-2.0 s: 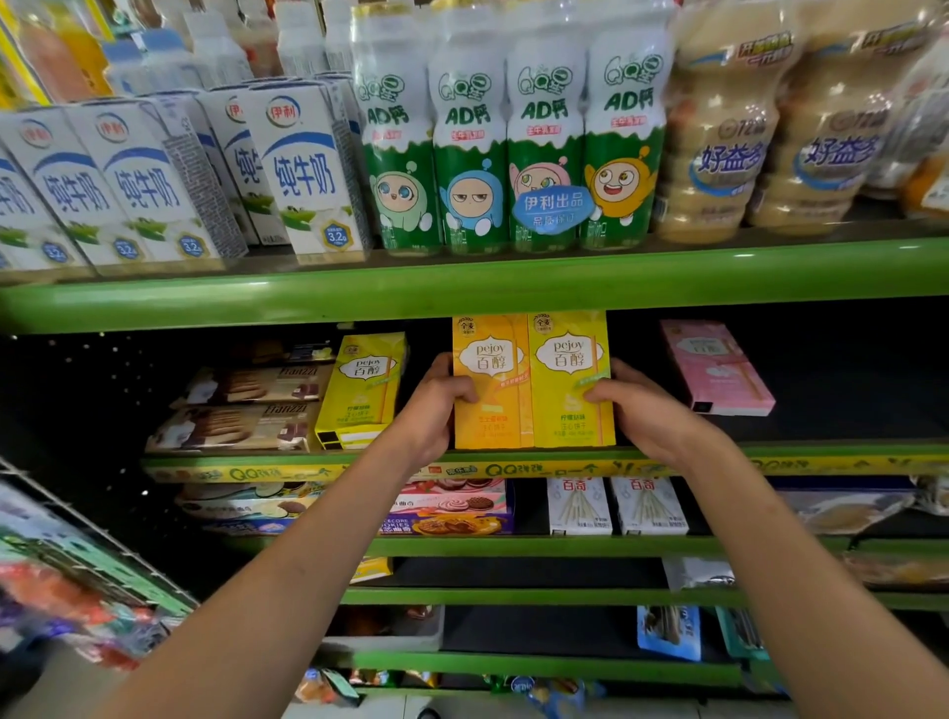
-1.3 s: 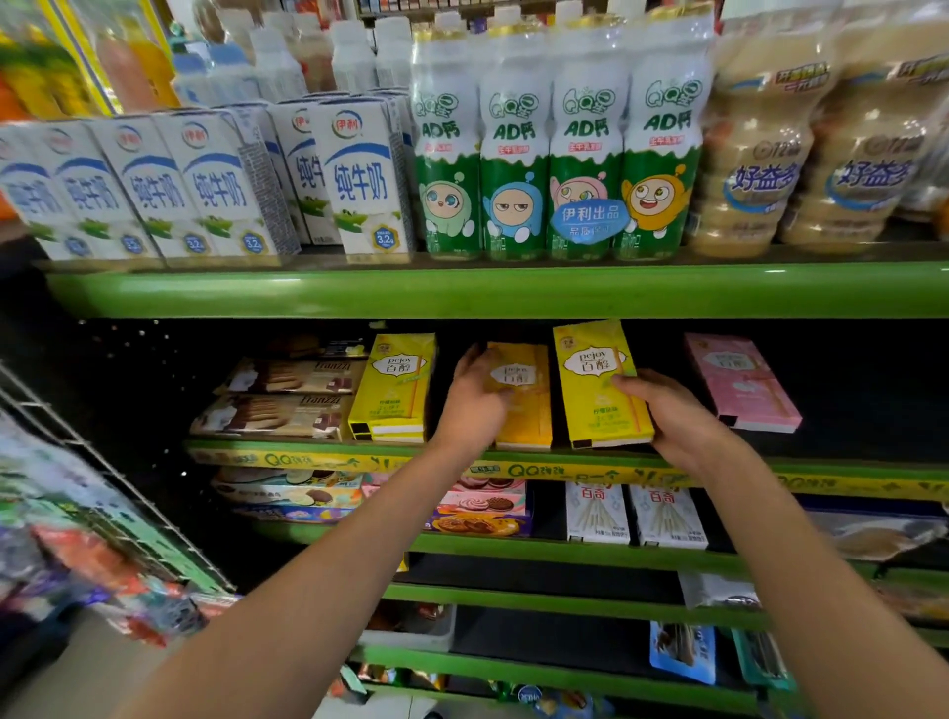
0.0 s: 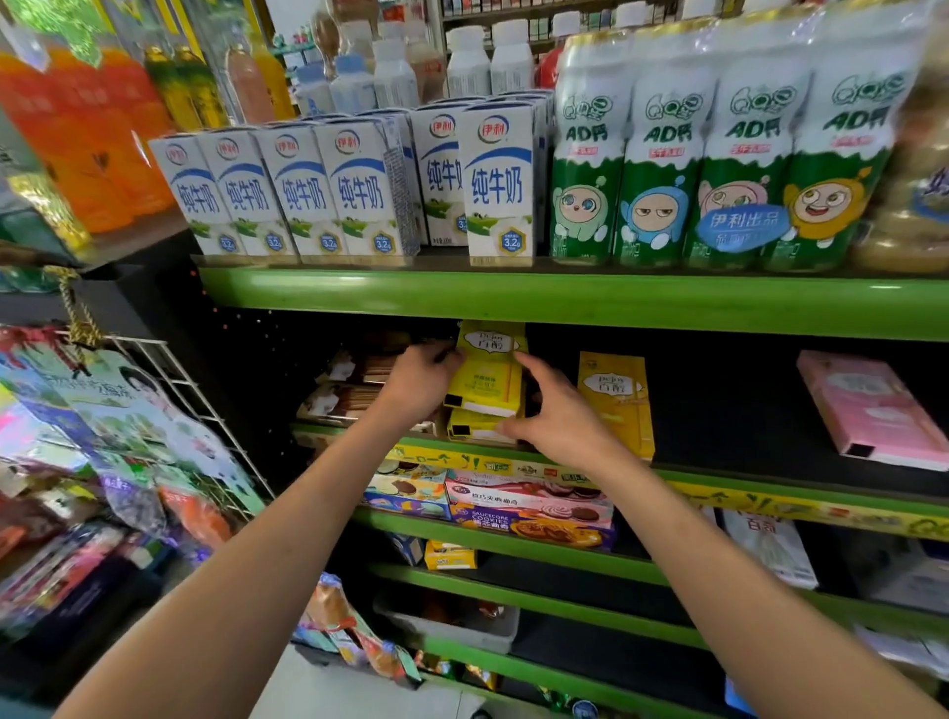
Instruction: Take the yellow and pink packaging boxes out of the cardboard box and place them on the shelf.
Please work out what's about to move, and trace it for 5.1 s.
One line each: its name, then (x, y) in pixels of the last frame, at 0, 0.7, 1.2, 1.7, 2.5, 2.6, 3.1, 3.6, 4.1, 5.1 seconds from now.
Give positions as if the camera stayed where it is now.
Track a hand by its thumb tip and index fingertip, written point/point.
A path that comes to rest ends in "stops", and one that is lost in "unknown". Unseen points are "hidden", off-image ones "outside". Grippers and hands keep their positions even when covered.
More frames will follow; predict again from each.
orange-yellow Pejoy box: (617, 403) (617, 403) (617, 403) (617, 403) (551, 400) (551, 400) (550, 400) (543, 396) stops
pink Pejoy box: (873, 408) (873, 408) (873, 408) (873, 408) (873, 408) (873, 408) (873, 408) (873, 408) (837, 393) (582, 458)
left hand: (458, 347)/(460, 343) (479, 422)/(475, 361) (473, 412)/(463, 364) (472, 411)/(466, 362) (484, 393)/(492, 377) (485, 393)/(493, 377) (483, 394)/(493, 380) (572, 416)/(581, 401) (640, 443)/(650, 428) (546, 473)/(549, 435)
right hand: (494, 424)/(515, 348) (487, 421)/(511, 363) (499, 421)/(504, 372) (501, 423)/(505, 377) (544, 414)/(555, 400) (545, 416)/(556, 400) (547, 415)/(556, 400) (688, 420)/(708, 394) (815, 434)/(897, 413) (603, 523)/(623, 475)

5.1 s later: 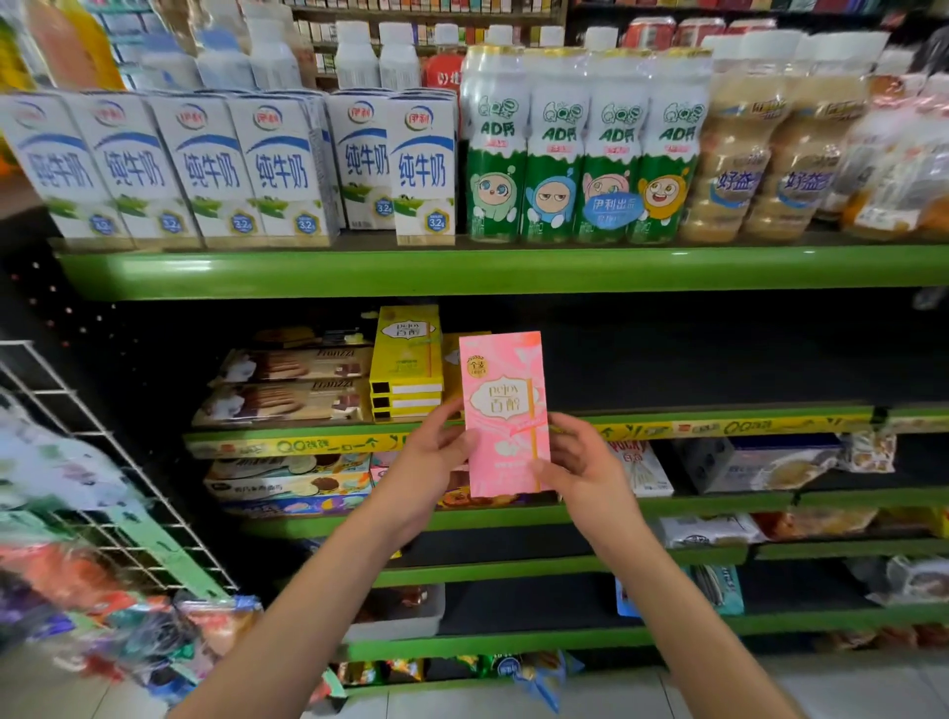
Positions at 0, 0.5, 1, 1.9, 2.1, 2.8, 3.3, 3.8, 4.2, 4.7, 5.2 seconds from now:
pink Pejoy box: (506, 414) (504, 404) (508, 407) (512, 406) (513, 406) (514, 404) (536, 352) (528, 367) (529, 368) (534, 361) hidden
left hand: (479, 430)/(476, 398) (476, 421)/(477, 388) (480, 421)/(481, 390) (481, 422)/(486, 391) (483, 422)/(486, 392) (483, 412)/(485, 390) (502, 425)/(506, 386) (498, 435)/(502, 396) (499, 438)/(500, 397) (557, 398)/(573, 390) (870, 509)/(898, 514)
right hand: (530, 463)/(543, 419) (532, 451)/(543, 411) (541, 448)/(546, 411) (543, 448)/(549, 412) (545, 448)/(551, 413) (552, 441)/(552, 411) (567, 364)/(559, 349) (566, 382)/(544, 363) (564, 381)/(548, 362) (606, 389)/(594, 372) outside

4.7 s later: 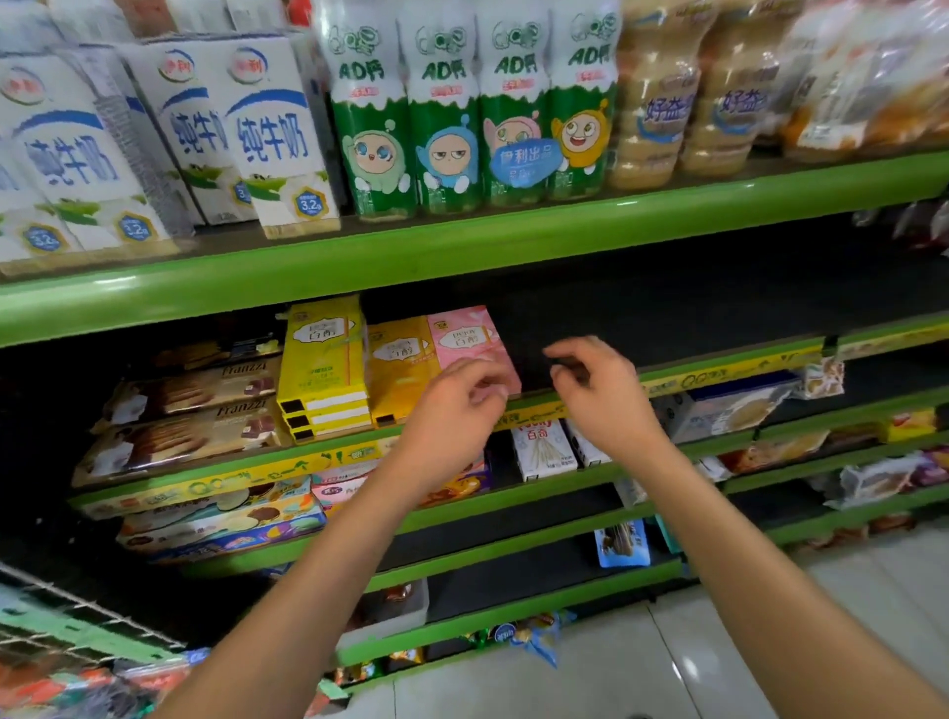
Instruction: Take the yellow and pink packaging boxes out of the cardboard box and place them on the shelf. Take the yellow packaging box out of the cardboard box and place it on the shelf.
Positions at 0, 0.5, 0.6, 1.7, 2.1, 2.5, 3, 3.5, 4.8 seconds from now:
left hand: (504, 387)/(520, 376) (836, 452)/(865, 454) (913, 507)/(942, 512) outside outside outside outside outside outside
right hand: (557, 367)/(542, 349) (934, 557)/(938, 536) outside outside outside outside outside outside outside

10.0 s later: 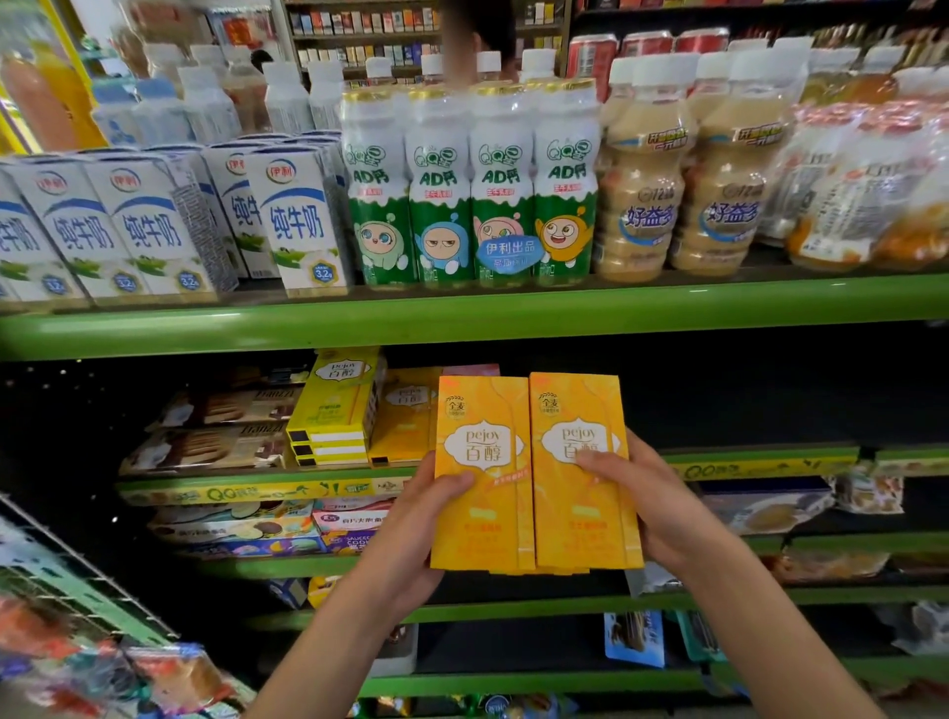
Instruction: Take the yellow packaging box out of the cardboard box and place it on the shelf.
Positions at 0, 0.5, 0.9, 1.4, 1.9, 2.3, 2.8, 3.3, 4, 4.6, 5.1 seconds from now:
orange-yellow Pejoy box: (482, 471) (497, 464) (494, 460) (486, 452) (477, 449) (475, 452) (471, 454) (470, 455) (469, 456) (463, 438) (475, 443)
orange-yellow Pejoy box: (583, 470) (597, 465) (593, 460) (585, 451) (577, 446) (577, 449) (573, 452) (569, 459) (571, 458) (524, 450) (537, 457)
left hand: (478, 477)/(470, 440) (495, 471)/(487, 430) (488, 466)/(484, 429) (482, 458)/(475, 424) (468, 453)/(462, 419) (469, 454)/(463, 421) (467, 458)/(461, 426) (466, 455)/(462, 427) (463, 459)/(461, 429) (521, 462)/(486, 420) (461, 440)/(464, 442)
right hand: (575, 456)/(571, 423) (589, 450)/(585, 418) (585, 449)/(579, 414) (577, 438)/(574, 408) (582, 433)/(568, 405) (596, 414)/(568, 407) (593, 413)/(565, 412) (590, 417)/(561, 419) (593, 415)/(556, 425) (550, 405)/(530, 405) (517, 418)/(514, 402)

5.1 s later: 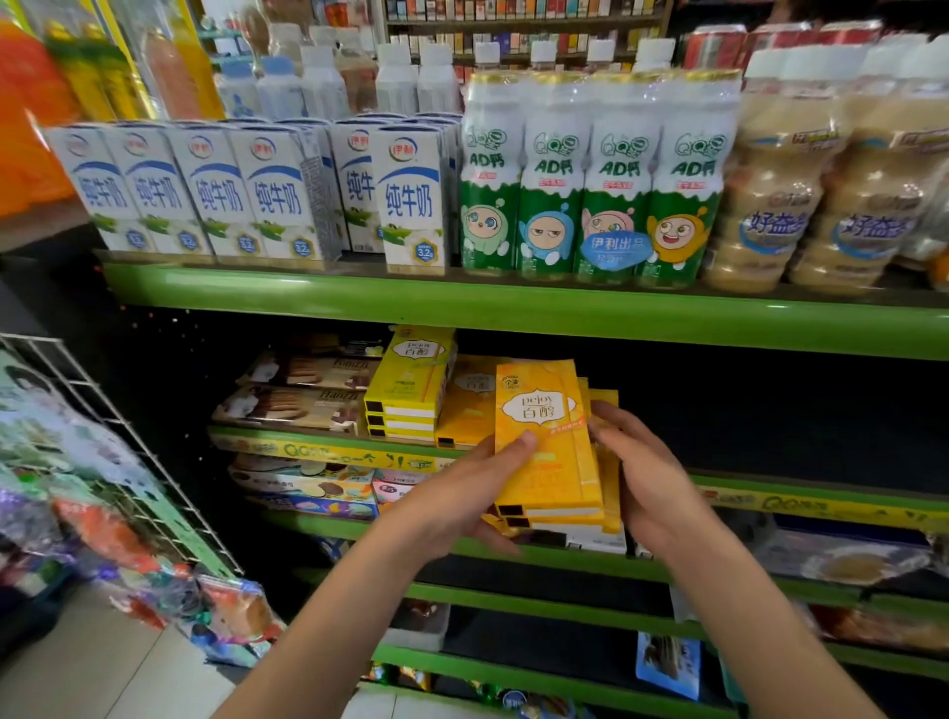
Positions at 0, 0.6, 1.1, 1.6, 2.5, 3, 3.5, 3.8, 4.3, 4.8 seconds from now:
orange-yellow Pejoy box: (546, 436) (497, 378) (494, 382) (488, 384) (472, 376) stops
orange-yellow Pejoy box: (556, 482) (500, 435) (490, 429) (467, 431) stops
orange-yellow Pejoy box: (605, 460) (610, 389) (625, 407) (628, 407) (628, 407) (628, 407) (614, 399) (608, 395) (623, 390) (564, 412)
left hand: (535, 432)/(532, 434) (495, 366)/(467, 352) (493, 364)/(459, 353) (435, 354)/(431, 348) (424, 379)/(422, 357) (415, 372)/(420, 354) (597, 420)/(601, 409) (614, 451)/(613, 427) (580, 421)/(572, 394) (522, 450)/(518, 407)
right hand: (588, 417)/(585, 401) (610, 366)/(605, 344) (578, 387)/(581, 343) (489, 446)/(487, 377) (484, 433)/(474, 384) (495, 432)/(496, 365) (586, 419)/(640, 381) (600, 418)/(630, 384) (635, 426)/(665, 391) (578, 459)/(584, 413)

